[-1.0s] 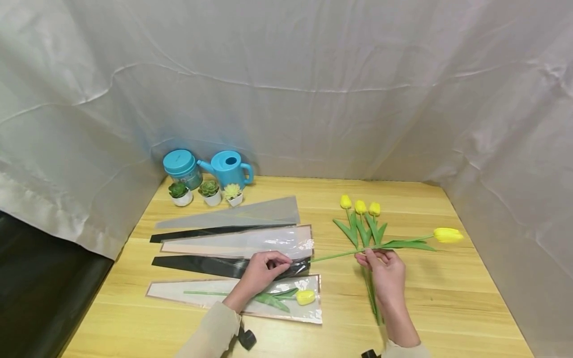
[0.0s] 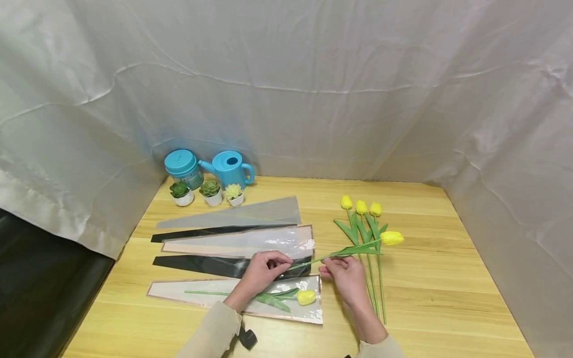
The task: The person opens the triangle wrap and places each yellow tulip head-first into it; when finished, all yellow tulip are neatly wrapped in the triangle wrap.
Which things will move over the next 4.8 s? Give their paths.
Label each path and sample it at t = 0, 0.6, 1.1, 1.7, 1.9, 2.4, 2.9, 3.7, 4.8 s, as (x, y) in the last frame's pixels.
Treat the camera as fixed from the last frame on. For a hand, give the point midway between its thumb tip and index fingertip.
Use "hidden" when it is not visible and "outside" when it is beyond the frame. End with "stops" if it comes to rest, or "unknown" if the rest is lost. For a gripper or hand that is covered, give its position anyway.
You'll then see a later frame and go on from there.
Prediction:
yellow tulip: (345, 253) (341, 253) (335, 251) (334, 255) (331, 255) (326, 258) (327, 260) (325, 261) (306, 262)
right hand: (326, 259) (322, 258) (315, 258) (313, 260) (311, 261) (320, 263) (365, 240) (356, 256) (336, 259)

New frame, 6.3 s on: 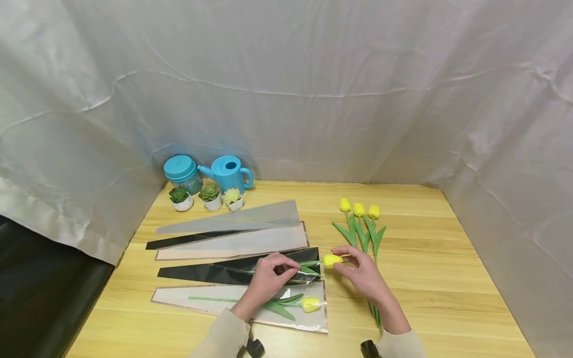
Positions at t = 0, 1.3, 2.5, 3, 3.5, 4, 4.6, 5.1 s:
yellow tulip: (291, 267) (281, 268) (278, 273) (273, 274) (272, 274) (270, 275) stops
right hand: (333, 257) (322, 263) (321, 265) (316, 267) (314, 267) (316, 266) (345, 255) (376, 252)

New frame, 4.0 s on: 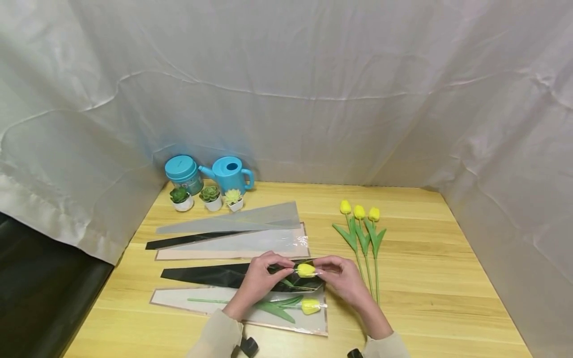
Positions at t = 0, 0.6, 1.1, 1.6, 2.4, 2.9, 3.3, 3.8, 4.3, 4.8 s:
left hand: (296, 267) (294, 269) (294, 272) (294, 272) (293, 269) (289, 247) (292, 242) stops
right hand: (316, 268) (345, 256) (376, 254) (378, 260) stops

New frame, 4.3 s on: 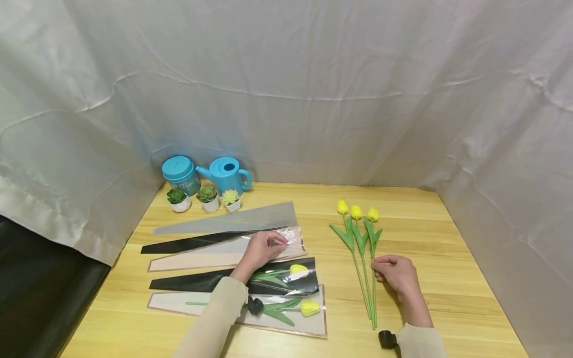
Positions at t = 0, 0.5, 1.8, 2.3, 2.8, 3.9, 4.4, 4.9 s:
yellow tulip: (373, 262) (373, 262) (393, 242) (367, 227) (364, 220) (325, 231) (321, 236) (320, 241)
right hand: (374, 264) (375, 263) (386, 248) (358, 231) (353, 223) (316, 236) (314, 240) (335, 234)

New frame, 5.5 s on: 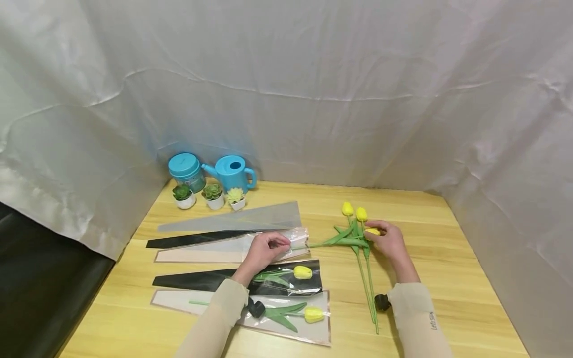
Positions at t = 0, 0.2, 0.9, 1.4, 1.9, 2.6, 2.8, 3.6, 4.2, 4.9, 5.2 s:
yellow tulip: (327, 243) (326, 243) (326, 244) (327, 241) (322, 239) (306, 241) (301, 242) (288, 245) (287, 247) (282, 248) (275, 248)
pink-edged translucent triangle wrap: (241, 250) (242, 250) (242, 250) (241, 250) (242, 249) (248, 248) (249, 249) stops
left hand: (292, 246) (293, 245) (293, 246) (293, 246) (292, 245) (299, 246) (300, 246) stops
right hand: (366, 228) (361, 232) (360, 239) (361, 236) (355, 235) (339, 239) (333, 240) (321, 244) (325, 242) (328, 242) (321, 243)

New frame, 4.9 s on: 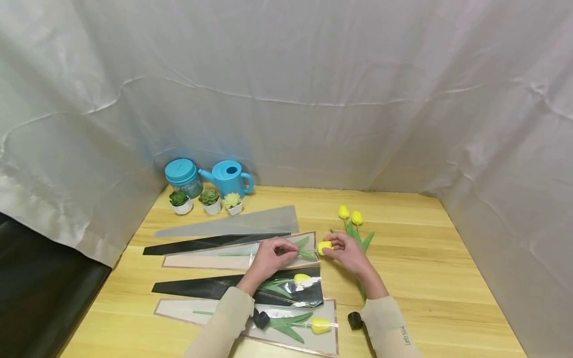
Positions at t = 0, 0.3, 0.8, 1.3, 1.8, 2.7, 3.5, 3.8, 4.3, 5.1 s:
yellow tulip: (278, 252) (272, 252) (268, 251) (269, 251) (268, 251) (265, 253) stops
left hand: (300, 251) (301, 251) (302, 251) (297, 248) (296, 250) (295, 251) (292, 249) (283, 234) (278, 224) (278, 234)
right hand: (324, 245) (318, 246) (314, 247) (315, 246) (314, 247) (316, 247) (353, 242) (368, 246) (370, 257) (365, 262)

